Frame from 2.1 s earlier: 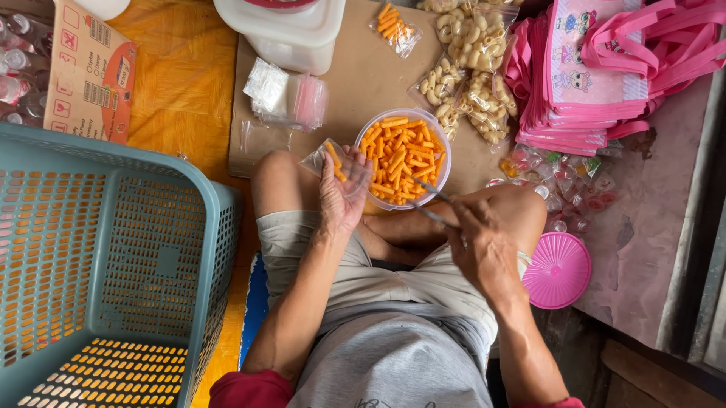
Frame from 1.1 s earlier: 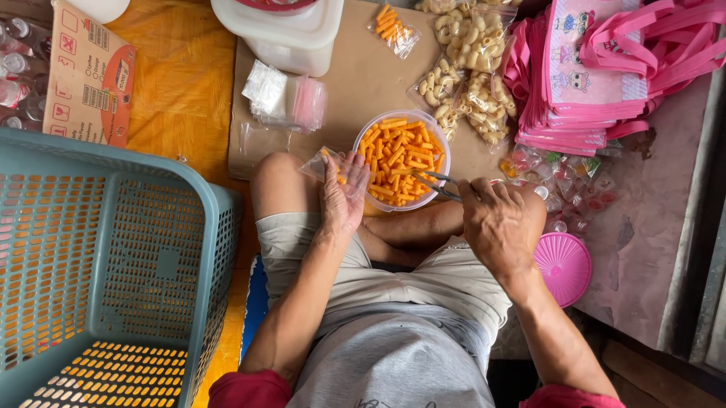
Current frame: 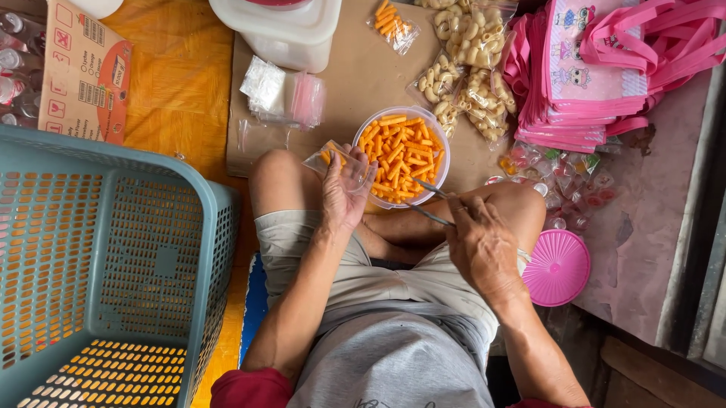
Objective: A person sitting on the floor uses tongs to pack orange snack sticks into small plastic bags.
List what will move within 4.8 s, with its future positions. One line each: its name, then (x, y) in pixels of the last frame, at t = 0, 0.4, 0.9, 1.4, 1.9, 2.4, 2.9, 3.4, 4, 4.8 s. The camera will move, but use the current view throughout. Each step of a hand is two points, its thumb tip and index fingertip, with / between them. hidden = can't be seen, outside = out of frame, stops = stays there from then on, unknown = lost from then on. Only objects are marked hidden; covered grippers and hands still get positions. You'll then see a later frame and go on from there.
metal tongs: (436, 205) (434, 178) (430, 188) (446, 197) (429, 170) (426, 201) (407, 205) (433, 163) (427, 166) (402, 213)
small clear plastic bag of orange snack sticks: (338, 165) (340, 173) (337, 170) (337, 172) (337, 172) (346, 165) (355, 168) (341, 170) (340, 170) (368, 171)
left hand: (336, 154)/(348, 146) (338, 161)/(349, 156) (338, 160)/(348, 156) (338, 161)/(348, 156) (337, 161)/(348, 156) (349, 157)/(355, 145) (365, 163)/(370, 152) (344, 165)/(350, 159) (343, 161)/(352, 153) (378, 177)/(382, 159)
right hand: (446, 228)/(446, 200) (452, 199)/(449, 178) (443, 210)/(445, 193) (458, 218)/(458, 198) (458, 177)/(446, 173) (445, 220)/(441, 202) (425, 232)/(425, 203) (444, 188)/(451, 165) (432, 185)/(439, 174) (409, 237)/(413, 220)

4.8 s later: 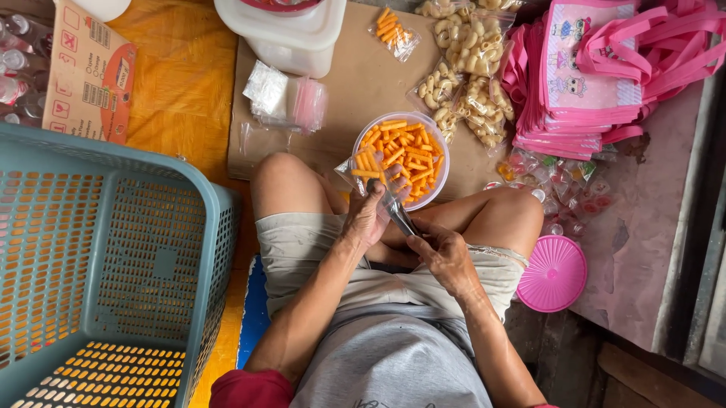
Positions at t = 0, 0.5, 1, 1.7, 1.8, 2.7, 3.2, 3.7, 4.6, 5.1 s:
metal tongs: (399, 215) (409, 226) (407, 226) (408, 215) (408, 211) (408, 221) (428, 212) (423, 149) (408, 210) (401, 208)
small clear plastic bag of orange snack sticks: (366, 173) (361, 178) (362, 178) (353, 174) (356, 173) (355, 170) (333, 157) (329, 164) (348, 164) (348, 165)
left hand: (376, 179)/(380, 162) (339, 189)/(376, 160) (336, 189)/(377, 158) (347, 165)/(357, 153) (353, 167)/(362, 153) (353, 165)/(368, 155) (338, 154)/(343, 148) (320, 157)/(339, 152) (335, 156)/(351, 149) (348, 161)/(355, 153)
right hand: (407, 238)/(411, 222) (414, 248)/(418, 219) (412, 247)/(416, 222) (413, 237)/(419, 215) (413, 234)/(420, 213) (421, 243)/(421, 218) (438, 232)/(440, 207) (441, 169)/(437, 156) (415, 234)/(422, 215) (401, 231)/(410, 210)

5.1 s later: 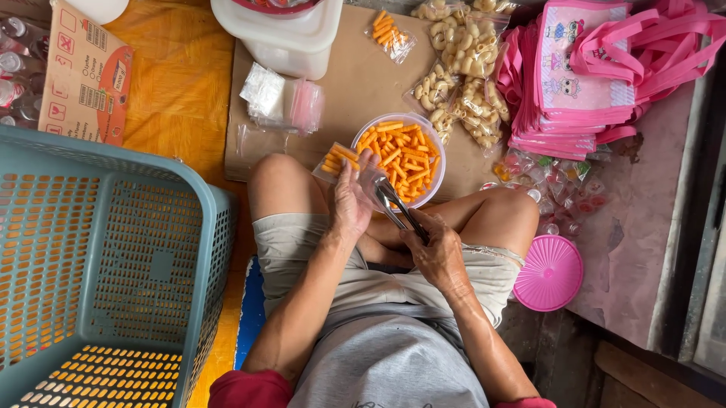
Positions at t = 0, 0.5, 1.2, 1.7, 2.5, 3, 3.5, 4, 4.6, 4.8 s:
metal tongs: (399, 209) (406, 203) (419, 158) (416, 159) (405, 203) (390, 196) (397, 203) (391, 204) (386, 202) (421, 199)
small clear plastic bag of orange snack sticks: (346, 167) (324, 158) (329, 169) (331, 167) (343, 164) (348, 168) (341, 165) (347, 166) (345, 166) (333, 161)
left hand: (346, 163)/(353, 154) (329, 156)/(333, 143) (294, 170)/(327, 155) (298, 168)/(330, 155) (315, 163)/(352, 150) (355, 163)/(365, 158) (350, 160)/(359, 152) (357, 164)/(364, 158) (354, 163)/(360, 159) (338, 156)/(345, 152)
right hand: (400, 232)/(408, 210) (419, 225)/(422, 202) (444, 169)/(435, 163) (441, 170)/(433, 163) (425, 220)/(429, 215) (413, 222)/(414, 206) (417, 225)/(416, 205) (406, 225)/(406, 205) (404, 228)/(405, 202) (433, 224)/(437, 195)

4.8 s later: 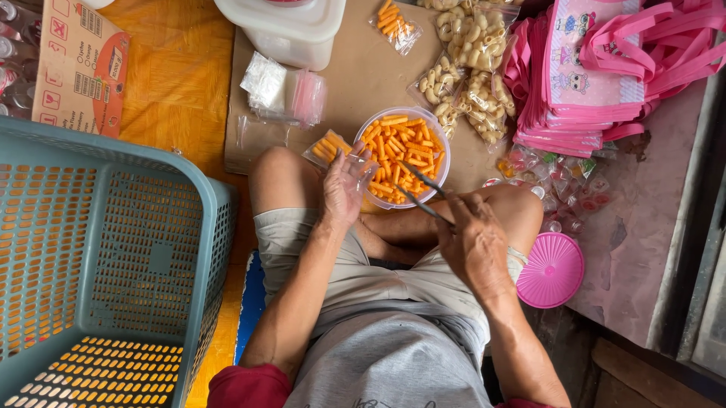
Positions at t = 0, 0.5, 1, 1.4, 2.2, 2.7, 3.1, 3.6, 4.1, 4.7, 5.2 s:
metal tongs: (427, 196) (421, 172) (433, 185) (396, 196) (409, 196) (407, 210) (403, 213) (411, 208) (398, 203) (424, 211) (418, 191)
small clear plastic bag of orange snack sticks: (337, 155) (339, 159) (342, 161) (350, 167) (340, 156) (342, 157) (345, 157) (357, 157) (353, 161) (343, 159) (338, 164)
left hand: (342, 150)/(349, 147) (307, 158)/(344, 144) (312, 157)/(349, 147) (317, 159)/(356, 151) (309, 159)/(345, 138) (311, 159)/(347, 140) (319, 155)/(354, 140) (330, 153)/(367, 141) (328, 155)/(359, 145) (317, 152)/(348, 143) (310, 160)/(342, 151)
right hand: (438, 222)/(443, 193) (437, 198)/(440, 188) (446, 207)/(447, 184) (420, 214)/(420, 194) (428, 219)/(428, 193) (423, 232)/(428, 205) (416, 236)/(417, 210) (431, 228)/(426, 208) (419, 224)/(414, 198) (434, 237)/(437, 209) (437, 209)/(437, 198)

